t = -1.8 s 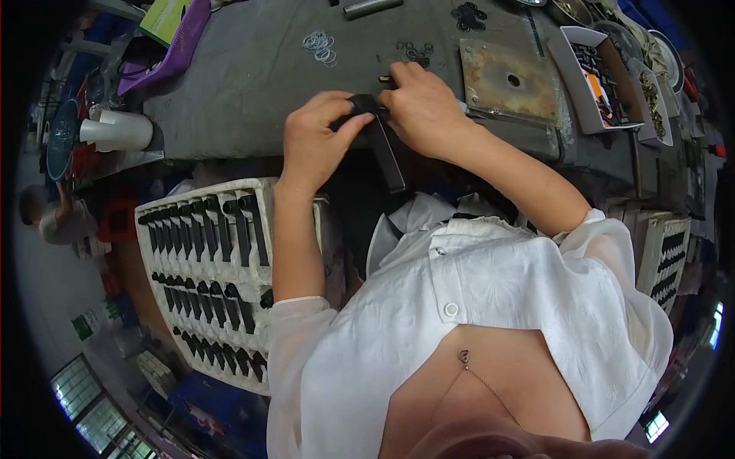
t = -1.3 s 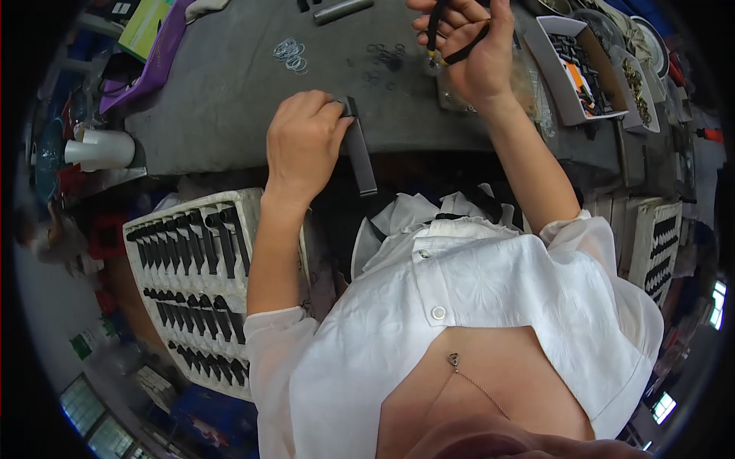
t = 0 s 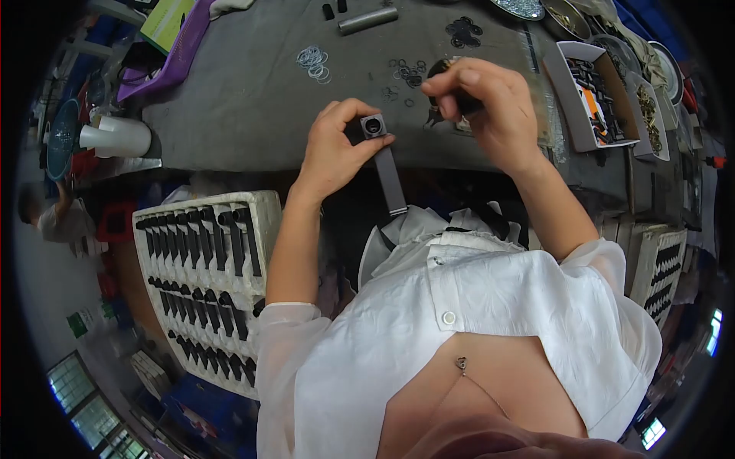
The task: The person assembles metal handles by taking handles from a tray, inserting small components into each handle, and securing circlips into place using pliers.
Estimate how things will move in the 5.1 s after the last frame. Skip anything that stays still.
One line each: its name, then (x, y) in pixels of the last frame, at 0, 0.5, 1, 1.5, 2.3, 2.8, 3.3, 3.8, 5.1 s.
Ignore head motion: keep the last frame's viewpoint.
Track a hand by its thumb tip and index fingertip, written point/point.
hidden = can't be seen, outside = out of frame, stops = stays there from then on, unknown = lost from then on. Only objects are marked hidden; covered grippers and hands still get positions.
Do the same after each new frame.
black-handled circlip pliers: (446, 98) (396, 88) (354, 115) (358, 109) (337, 181) (441, 112) (425, 125) (424, 112) (631, 92)
dark metal lever handle: (385, 166) (393, 165) (401, 173) (399, 169) (388, 167) (380, 165) (220, 302) (240, 317) (240, 317)
dark metal lever handle: (258, 309) (258, 309) (258, 309) (258, 309) (258, 309) (258, 309) (258, 309) (258, 309) (321, 160)
left hand: (385, 138)/(373, 117) (394, 141)/(380, 121) (391, 133)/(377, 119) (393, 135)/(374, 117) (389, 144)/(381, 120) (382, 138)/(376, 117) (219, 277)/(213, 271) (251, 309)/(247, 311) (314, 107)/(302, 113)
right hand: (459, 75)/(424, 95) (417, 85)/(373, 101) (389, 127)/(364, 137) (394, 120)/(368, 131) (370, 173)/(361, 165) (495, 126)/(454, 130) (446, 102)/(429, 113) (446, 91)/(419, 103) (627, 95)/(631, 102)

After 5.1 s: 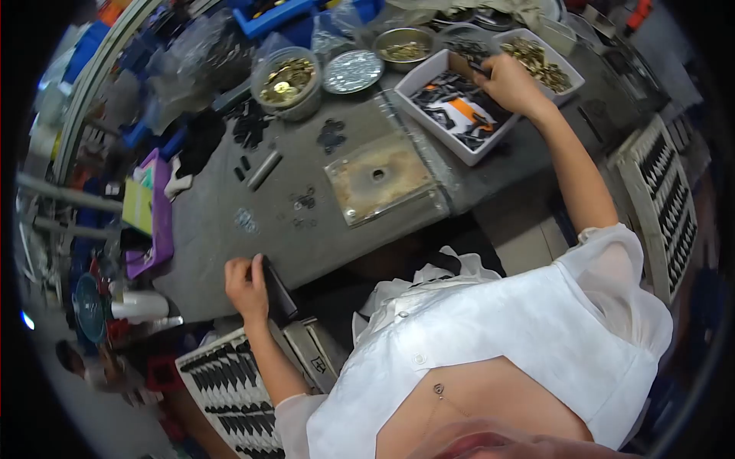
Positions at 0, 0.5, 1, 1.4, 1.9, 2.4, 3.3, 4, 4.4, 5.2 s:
black-handled circlip pliers: (482, 69) (457, 60) (454, 87) (453, 94) (329, 226) (304, 252) (299, 276) (288, 226) (311, 154) (304, 164)
dark metal lever handle: (279, 289) (277, 287) (277, 285) (285, 271) (284, 293) (295, 308) (266, 324) (315, 279) (306, 273) (312, 275)
small dark metal spindle: hidden hidden hidden (424, 98) (309, 251) (287, 277) (276, 296) hidden hidden hidden
left hand: (254, 258)/(249, 265) (266, 269)/(255, 265) (265, 269)/(255, 265) (256, 260)/(253, 261) (275, 273)/(287, 257) (275, 288)/(279, 284) (257, 305)/(267, 297) (292, 265)/(284, 262) (284, 260)/(275, 256) (295, 260)/(282, 256)
right hand: (480, 76)/(490, 77) (463, 82)/(461, 78) (458, 96)/(454, 80) (436, 106)/(433, 94) (325, 247)/(316, 237) (300, 276)/(294, 268) (297, 290)/(286, 288) (279, 239)/(274, 226) (311, 108)/(282, 129) (296, 130)/(285, 136)

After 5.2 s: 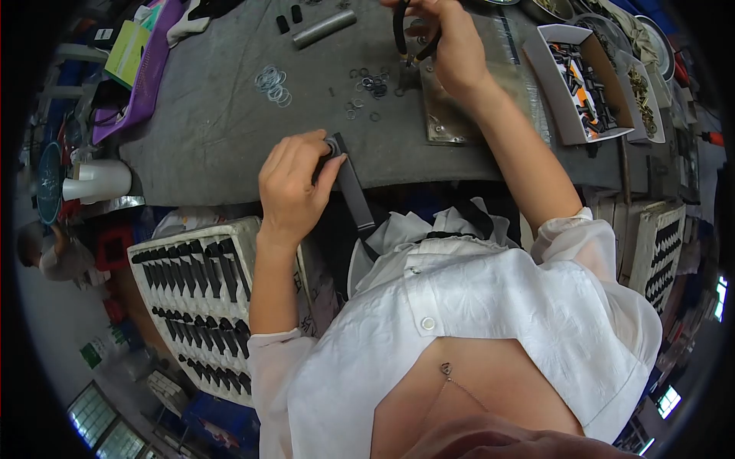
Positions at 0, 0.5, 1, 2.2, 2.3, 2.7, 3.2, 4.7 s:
black-handled circlip pliers: (413, 40) (392, 114) (323, 152) (331, 139) (335, 138) (297, 159) (336, 143) (300, 228)
dark metal lever handle: (351, 186) (359, 192) (365, 183) (372, 181) (376, 180) (364, 191) (373, 186) (346, 232)
left hand: (339, 159)/(326, 148) (348, 168)/(334, 145) (354, 161)/(334, 147) (358, 157)/(336, 141) (357, 158)/(335, 143) (352, 164)/(333, 144) (356, 164)/(332, 149) (343, 184)/(341, 157)
right hand: outside (414, 78)/(368, 111) (343, 150)/(304, 166) (352, 142)/(306, 153) (359, 145)/(312, 153) (330, 176)/(301, 181) (360, 156)/(312, 159) (315, 239)/(316, 232)

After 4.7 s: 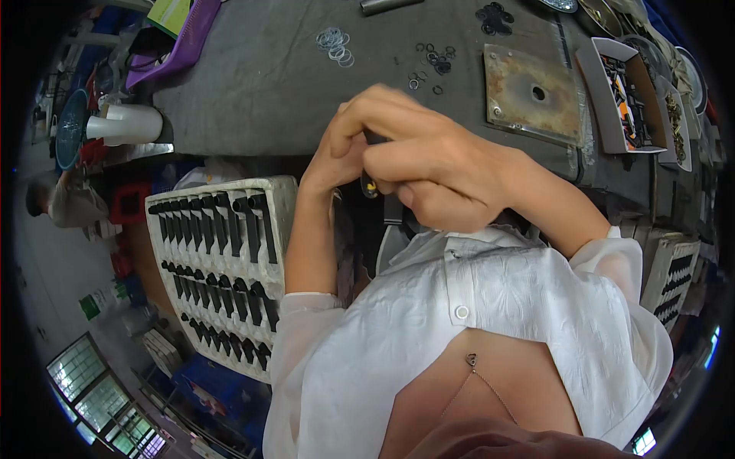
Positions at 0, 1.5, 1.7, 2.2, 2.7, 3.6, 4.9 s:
black-handled circlip pliers: (372, 172) (463, 76) (450, 89) (470, 132) (625, 93) (494, 94) (471, 38)
dark metal lever handle: (390, 201) (272, 304) stops
dark metal lever handle: hidden (300, 370) (293, 361) (303, 263) (384, 151) (356, 157) (402, 151)
left hand: (401, 147)/(402, 122) (289, 351)/(290, 356) (294, 355)/(289, 355) (257, 262)/(252, 250) (383, 93)/(360, 95) (373, 129)/(398, 114) (389, 120)/(386, 107)
right hand: (388, 184)/(388, 179) (468, 54)/(441, 59) (448, 71)/(432, 75) (468, 135)/(466, 119) (628, 102)/(628, 97) (448, 115)/(450, 92) outside

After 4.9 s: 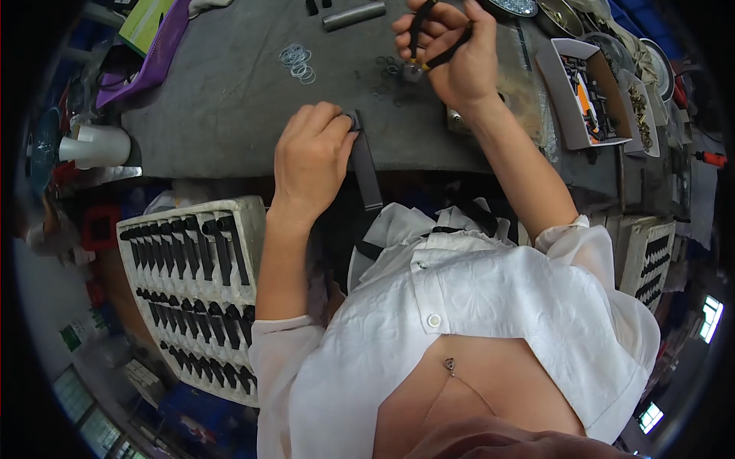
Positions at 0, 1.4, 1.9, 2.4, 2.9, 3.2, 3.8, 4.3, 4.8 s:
black-handled circlip pliers: (430, 48) (448, 59) (462, 71) (463, 75) (427, 68) (441, 97) (376, 110) (376, 111) (338, 169)
dark metal lever handle: (365, 164) (401, 160) (405, 160) (403, 163) (382, 164) (374, 175) (380, 176) (382, 176) (366, 198)
small black circlip: hidden (413, 92) (417, 95) (416, 93) (413, 108) (410, 121) hidden hidden hidden
left hand: (351, 135)/(347, 122) (402, 136)/(407, 103) (402, 136)/(406, 101) (400, 136)/(408, 103) (375, 143)/(366, 118) (371, 147)/(362, 122) (371, 142)/(360, 126) (372, 143)/(359, 124) (358, 141)/(353, 121)
right hand: (481, 3)/(417, 3) (503, 25)/(453, 12) (518, 42)/(474, 24) (519, 57)/(471, 27) (448, 45)/(422, 54) (464, 82)/(418, 95) (407, 118)/(356, 132) (403, 117)/(361, 129) (372, 177)/(365, 169)

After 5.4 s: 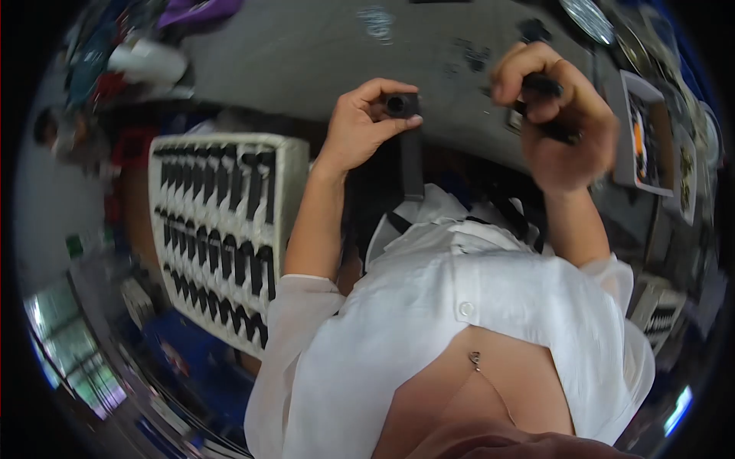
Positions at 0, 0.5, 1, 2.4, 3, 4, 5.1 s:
black-handled circlip pliers: (540, 103) (491, 109) (487, 99) (642, 117) (607, 83) (517, 32) (483, 50)
dark metal lever handle: (410, 151) (231, 297) (237, 332) hidden hidden hidden hidden
dark metal lever handle: hidden hidden (262, 334) (416, 120) (401, 87) (412, 128) (414, 130)
left hand: (418, 118)/(414, 97) (236, 279)/(232, 271) (269, 326)/(262, 321) (430, 69)/(411, 60) (421, 60)/(447, 60) (411, 95)/(400, 82) (419, 103)/(413, 80)
right hand: (602, 106)/(542, 122) (500, 82)/(488, 99) (497, 70)/(475, 82) (643, 122)/(642, 119) (580, 73)/(572, 66) outside (526, 13)/(471, 8)

